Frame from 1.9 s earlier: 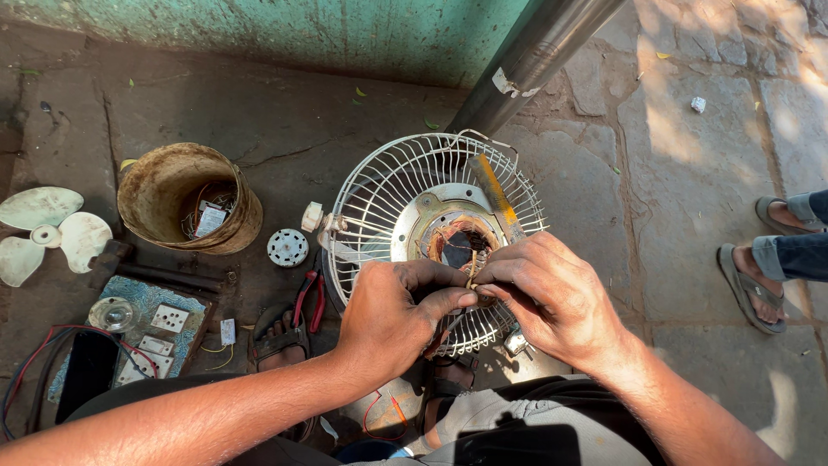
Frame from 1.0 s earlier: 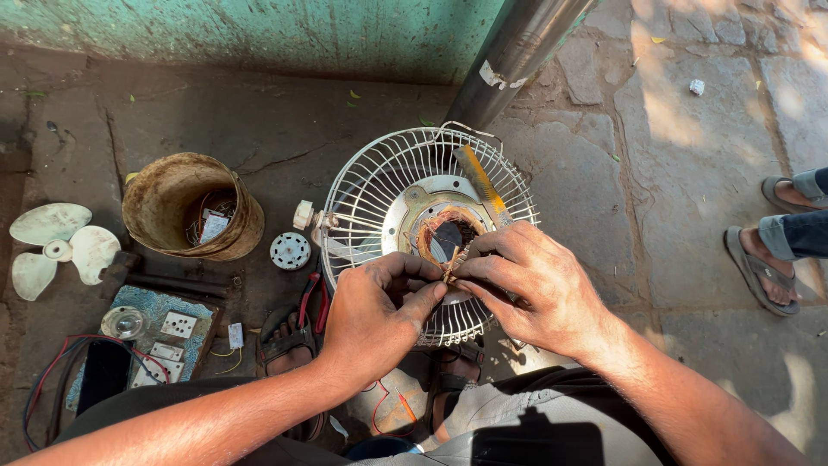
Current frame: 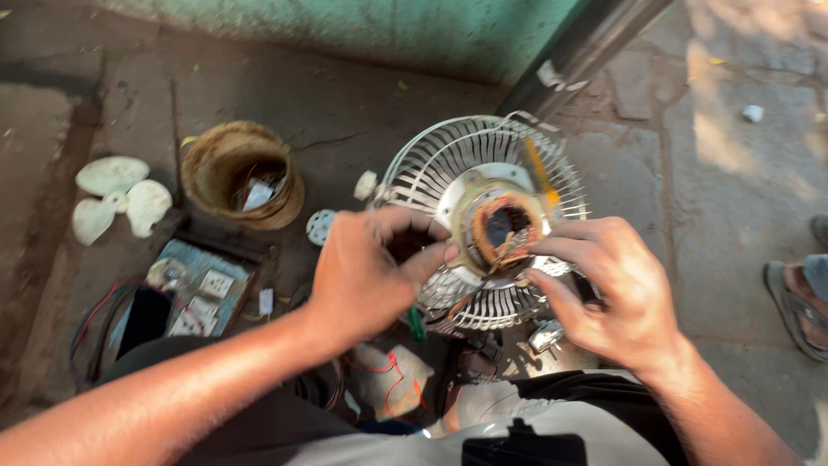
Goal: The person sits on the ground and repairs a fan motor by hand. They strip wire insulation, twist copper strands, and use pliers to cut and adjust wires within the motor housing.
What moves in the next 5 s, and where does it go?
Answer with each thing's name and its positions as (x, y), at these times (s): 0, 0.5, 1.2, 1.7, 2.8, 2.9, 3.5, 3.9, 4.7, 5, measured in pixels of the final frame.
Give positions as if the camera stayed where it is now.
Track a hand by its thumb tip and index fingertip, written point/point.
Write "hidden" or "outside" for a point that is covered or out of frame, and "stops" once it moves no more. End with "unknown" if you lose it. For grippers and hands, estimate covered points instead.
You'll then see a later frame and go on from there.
red-handled pliers: (345, 271) (345, 271) (345, 271) (345, 271) (345, 271) (345, 271) (345, 271) (351, 266) (316, 288) (308, 277)
small yellowish insulation sleeve: hidden (373, 265) (373, 265) (373, 265) (373, 265) (373, 265) (373, 265) (373, 265) (363, 241) (386, 238)
small dark lighter: hidden (278, 269) (332, 284) (295, 300) (247, 356) (252, 353) (305, 310) (337, 279) (296, 330) (288, 321)
left hand: (448, 249)/(438, 234) (304, 264)/(299, 265) (342, 277)/(337, 273) (303, 292)/(296, 285) (262, 340)/(255, 340) (267, 337)/(260, 337) (322, 304)/(310, 301) (353, 280)/(342, 286) (315, 314)/(317, 322) (310, 300)/(314, 296)
right hand: (533, 277)/(543, 248) (524, 387)/(516, 373) outside/(482, 460) outside/(428, 443) (473, 435)/(456, 421) (455, 427)/(441, 411) (373, 392)/(375, 385) (389, 409)/(388, 402) (364, 246)/(368, 244) (364, 247)/(379, 242)

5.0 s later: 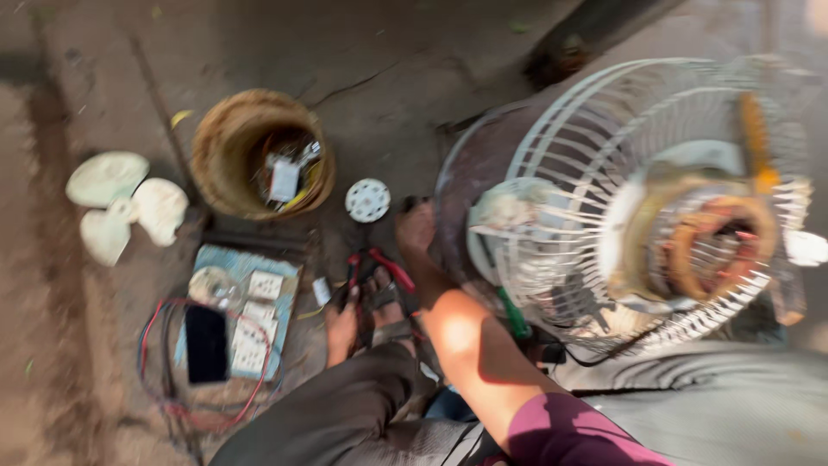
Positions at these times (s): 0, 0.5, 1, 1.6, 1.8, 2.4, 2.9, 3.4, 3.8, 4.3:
small yellowish insulation sleeve: (440, 200) (542, 199) outside (650, 221) (656, 225) (672, 237) (682, 230) (679, 237) (678, 242) (671, 247)
black metal wire cutter: hidden hidden outside (693, 242) (703, 246) (736, 248) (772, 233) (758, 238) (748, 253) hidden
small dark lighter: (342, 298) (214, 275) (606, 284) (584, 258) (587, 266) hidden hidden hidden hidden hidden
left hand: (359, 273)/(361, 265) (256, 255)/(249, 245) (662, 289)/(666, 231) (640, 249)/(629, 204) (645, 248)/(634, 216) (655, 251)/(653, 237) (652, 246)/(645, 233) (652, 249)/(644, 236) (651, 248)/(645, 235) (643, 245)/(641, 233)
right hand: (402, 202)/(417, 193) (400, 302)/(400, 293) outside (666, 246)/(660, 214) (670, 250)/(669, 216) (681, 245)/(686, 221) (706, 228)/(715, 204) (695, 237)/(694, 217) (708, 246)/(701, 225) (693, 240)/(692, 213)

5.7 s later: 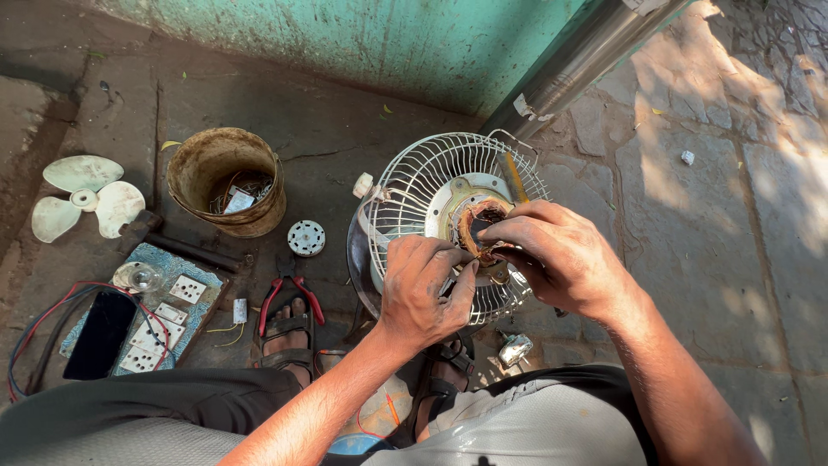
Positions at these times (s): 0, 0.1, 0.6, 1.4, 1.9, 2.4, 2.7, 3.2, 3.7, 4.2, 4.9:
black metal wire cutter: (530, 265) (530, 267) (533, 264) (538, 259) (533, 253) (532, 255) (529, 260) (533, 252) (527, 248) (526, 247) (525, 259)
small dark lighter: (448, 282) (447, 283) (421, 285) (441, 290) (446, 298) (454, 293) (450, 294) (443, 293) (441, 286) (441, 285) (447, 287)
left hand: (470, 269)/(464, 260) (469, 269)/(463, 261) (445, 270)/(439, 260) (459, 286)/(446, 268) (462, 287)/(451, 280) (467, 291)/(456, 285) (464, 293)/(453, 287) (460, 293)/(450, 283) (465, 291)/(451, 257) (464, 294)/(450, 249) (465, 289)/(456, 252)
right hand: (505, 261)/(491, 230) (503, 261)/(488, 231) (478, 275)/(460, 240) (510, 250)/(506, 215) (503, 254)/(498, 221) (509, 265)/(502, 239) (501, 273)/(499, 245) (499, 256)/(497, 231) (489, 245)/(482, 227) (486, 245)/(482, 229) (489, 263)/(472, 231)

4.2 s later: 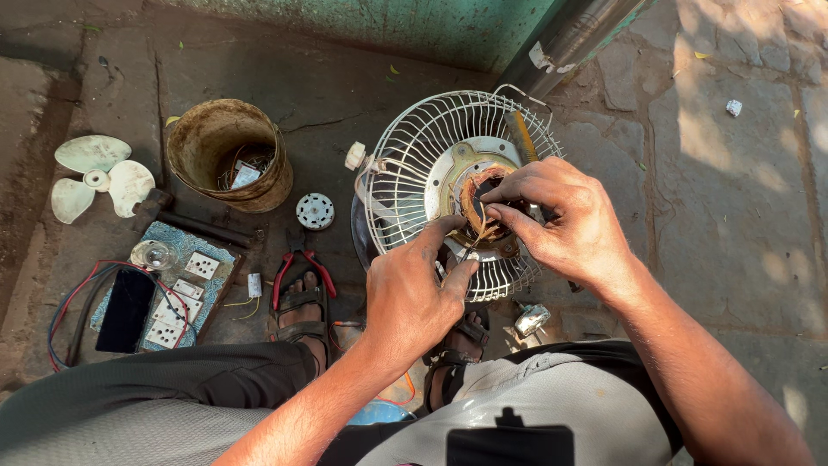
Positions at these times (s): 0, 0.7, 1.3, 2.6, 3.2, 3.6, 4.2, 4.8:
black metal wire cutter: (540, 215) (539, 228) (538, 224) (534, 226) (535, 225) (537, 245) stops
small dark lighter: (448, 258) (454, 261) hidden hidden (469, 272) (467, 279) (451, 277) (446, 277)
left hand: (473, 267)/(457, 220) (473, 262)/(464, 222) (486, 266)/(470, 224) (489, 264)/(463, 209) (497, 260)/(478, 237) (488, 260)/(480, 236) (481, 257)/(469, 240) (482, 260)/(466, 239)
right hand: (496, 214)/(492, 197) (499, 233)/(481, 200) (494, 225)/(487, 201) (489, 226)/(490, 206) (489, 226)/(492, 208) (489, 239)/(486, 211) (519, 249)/(480, 211) (507, 250)/(482, 217)

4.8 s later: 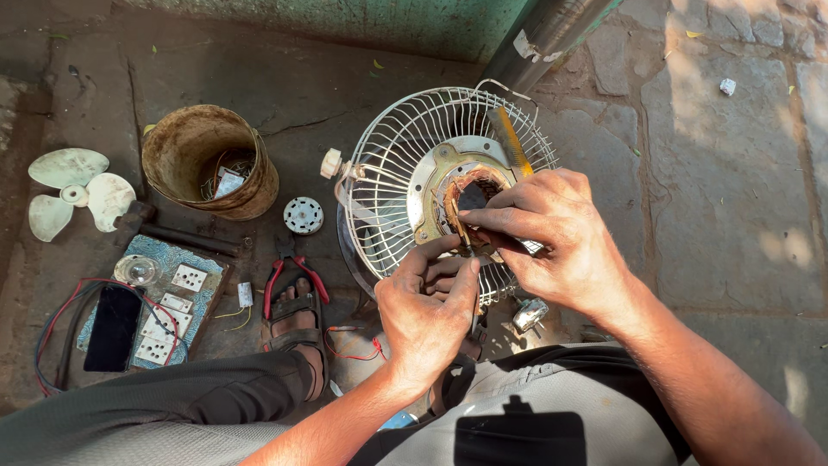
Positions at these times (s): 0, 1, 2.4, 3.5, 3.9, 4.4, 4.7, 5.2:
black metal wire cutter: (528, 245) (525, 247) (514, 247) (507, 281) (503, 280) (521, 275) (520, 273) hidden
left hand: (473, 262)/(456, 240) (477, 264)/(457, 246) (430, 222)/(452, 190) (414, 245)/(468, 217) (415, 250)/(460, 227) (434, 252)/(458, 227) (442, 251)/(459, 226) (445, 250)/(460, 225)
right hand: (498, 250)/(471, 218) (487, 246)/(485, 225) (472, 240)/(475, 222) (470, 268)/(475, 254) (466, 270)/(473, 248) (484, 267)/(487, 238) (485, 266)/(489, 239) (506, 257)/(484, 231)

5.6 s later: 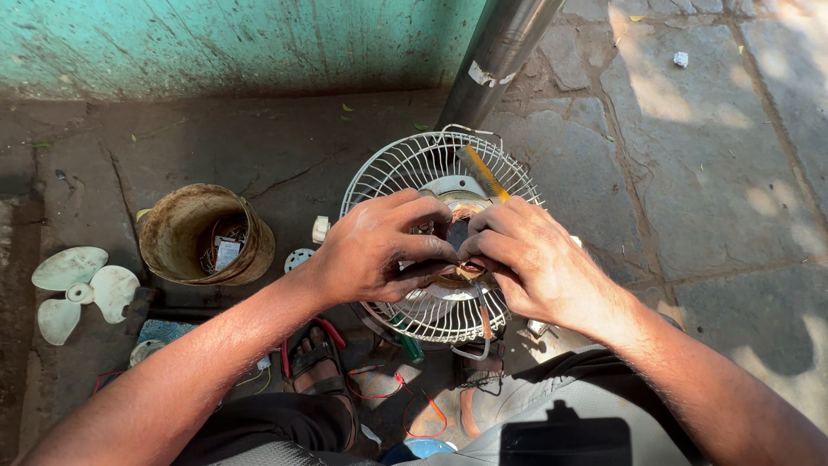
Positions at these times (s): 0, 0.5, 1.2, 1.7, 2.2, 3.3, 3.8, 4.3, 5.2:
black metal wire cutter: hidden hidden (516, 277) (493, 287) (492, 295) hidden hidden hidden (509, 277)
left hand: (446, 279)/(452, 254) (441, 277)/(455, 250) (439, 281)/(454, 253) (442, 284)/(452, 256) (433, 283)/(448, 254) (435, 290)/(447, 265) (439, 291)/(450, 268) (431, 290)/(453, 265) (432, 269)/(453, 245)
right hand: (489, 268)/(472, 254) (492, 272)/(468, 253) (472, 279)/(483, 248) (454, 285)/(463, 260) (455, 289)/(465, 269) (470, 299)/(475, 265) (465, 290)/(470, 274) (463, 289)/(469, 270) (469, 283)/(470, 261)

